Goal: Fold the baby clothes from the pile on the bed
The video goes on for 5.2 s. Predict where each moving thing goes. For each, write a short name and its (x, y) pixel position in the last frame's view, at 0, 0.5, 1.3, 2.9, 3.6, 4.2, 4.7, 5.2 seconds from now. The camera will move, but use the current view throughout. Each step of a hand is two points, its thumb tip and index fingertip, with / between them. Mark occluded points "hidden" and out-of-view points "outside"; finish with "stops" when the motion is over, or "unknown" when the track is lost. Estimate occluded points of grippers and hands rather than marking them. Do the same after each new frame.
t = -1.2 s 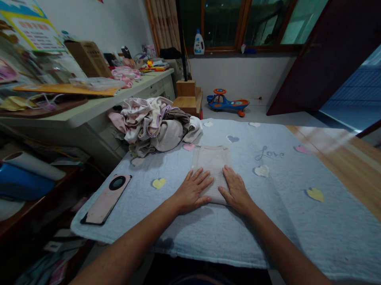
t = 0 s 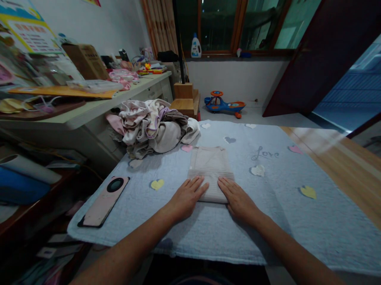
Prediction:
beige ribbed baby shirt: (211, 174) (210, 175) (212, 173) (213, 166) (212, 165) (213, 163) (210, 163) (210, 163)
left hand: (192, 198)/(208, 186) (186, 195)/(203, 183) (192, 186)/(199, 177) (200, 166)/(194, 158) (192, 164)/(191, 156) (193, 163)/(194, 158) (209, 166)/(212, 157) (207, 167)/(202, 155)
right hand: (233, 201)/(217, 184) (236, 199)/(220, 183) (232, 188)/(224, 179) unknown

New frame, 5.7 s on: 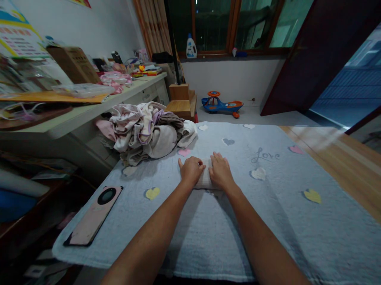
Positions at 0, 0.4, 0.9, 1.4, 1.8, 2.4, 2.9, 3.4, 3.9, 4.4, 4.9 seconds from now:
beige ribbed baby shirt: (206, 174) (206, 174) (206, 174) (206, 174) (206, 174) (206, 174) (205, 177) (216, 175) (218, 165) (212, 180) (212, 181)
left hand: (204, 165)/(202, 166) (185, 155)/(188, 159) (198, 162)/(201, 155) (204, 166)/(205, 160) (204, 167)/(204, 159) (201, 167)/(199, 159) (194, 174)/(183, 159) (200, 170)/(201, 168) (204, 175)/(206, 175) (200, 176)/(198, 169) (192, 175)/(189, 165)
right hand: (211, 169)/(211, 158) (202, 173)/(205, 162) (202, 173)/(204, 161) (205, 173)/(207, 161) (205, 172)/(209, 161) (207, 173)/(214, 161) (215, 172)/(219, 161) (203, 190)/(199, 167) (220, 165)/(221, 157) (234, 170)/(235, 168) (231, 176)/(234, 172)

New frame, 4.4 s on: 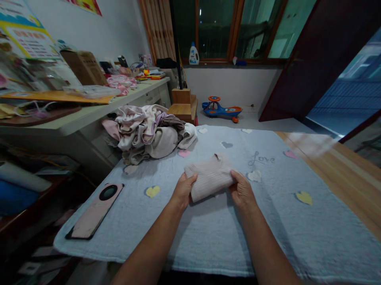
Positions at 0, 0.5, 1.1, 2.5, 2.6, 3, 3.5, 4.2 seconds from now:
beige ribbed baby shirt: (210, 178) (210, 181) (211, 180) (232, 164) (241, 161) (271, 155) (275, 157) (276, 158)
left hand: (199, 175)/(197, 169) (191, 175)/(188, 165) (211, 187)/(209, 173) (222, 163)/(222, 156) (231, 158)/(230, 153) (259, 151)/(256, 150) (266, 154)/(260, 152) (269, 159)/(269, 152)
right hand: (231, 171)/(231, 169) (228, 177)/(231, 173) (215, 183)/(213, 170) (246, 162)/(247, 159) (256, 158)/(258, 155) (285, 154)/(284, 152) (290, 157)/(292, 155) (270, 153)/(272, 148)

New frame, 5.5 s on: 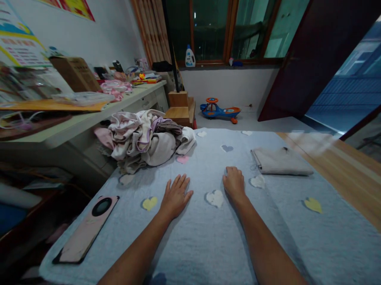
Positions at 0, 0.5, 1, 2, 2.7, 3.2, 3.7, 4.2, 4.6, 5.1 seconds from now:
right hand: (225, 175)/(225, 170) (224, 173)/(224, 175) (218, 176)/(215, 177) (240, 168)/(238, 169) (226, 172)/(226, 165) (224, 174)/(223, 170) stops

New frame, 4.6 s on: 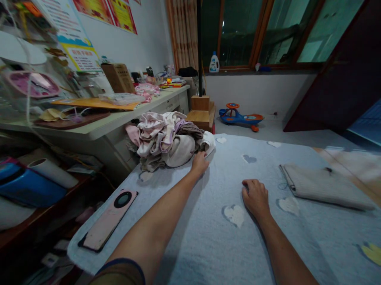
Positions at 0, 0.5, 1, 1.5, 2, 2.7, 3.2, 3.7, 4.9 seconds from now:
white ruffled baby top with bow print: (208, 142) (209, 147) (217, 159) (225, 165) (231, 180) (232, 178) (234, 180) (226, 180) (234, 188)
left hand: (207, 161)/(208, 155) (217, 165)/(218, 164) (237, 194)/(236, 197) (211, 183)/(212, 176) (224, 204)/(222, 177) (234, 204)/(241, 185) (224, 182)/(219, 190) (223, 191)/(221, 196) unknown
right hand: (246, 187)/(243, 184) (245, 187)/(243, 184) (234, 190)/(236, 173) (250, 182)/(243, 176) (254, 189)/(240, 185) (252, 189)/(244, 182) (256, 181)/(250, 176) (235, 189)/(238, 176) (275, 174)/(273, 168)

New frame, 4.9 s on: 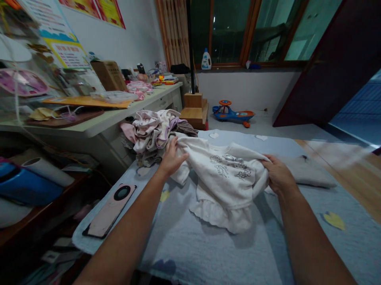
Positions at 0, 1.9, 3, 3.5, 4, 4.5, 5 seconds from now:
white ruffled baby top with bow print: (224, 177) (215, 181) (217, 183) (219, 188) (216, 190) (215, 198) (213, 197)
right hand: (258, 162)/(257, 157) (239, 184)/(238, 181) (242, 190)/(243, 184) (268, 213)/(268, 214) (256, 207)/(255, 194) (258, 205)/(255, 199) (223, 206)/(223, 189)

